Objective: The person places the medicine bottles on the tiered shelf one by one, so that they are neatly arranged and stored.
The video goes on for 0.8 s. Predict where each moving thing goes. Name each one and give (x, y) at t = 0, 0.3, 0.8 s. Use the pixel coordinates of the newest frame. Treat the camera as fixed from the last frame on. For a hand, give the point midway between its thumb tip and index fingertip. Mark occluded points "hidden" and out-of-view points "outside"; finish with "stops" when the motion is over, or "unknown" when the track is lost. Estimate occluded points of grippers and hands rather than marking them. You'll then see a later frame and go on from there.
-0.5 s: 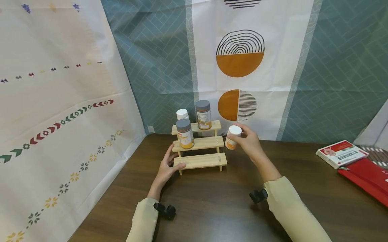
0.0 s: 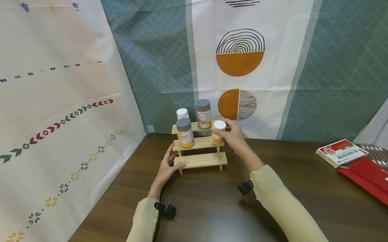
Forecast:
small orange-labeled medicine bottle with white cap: (218, 132) (210, 134) (208, 135)
right hand: (213, 125) (205, 126) (203, 127)

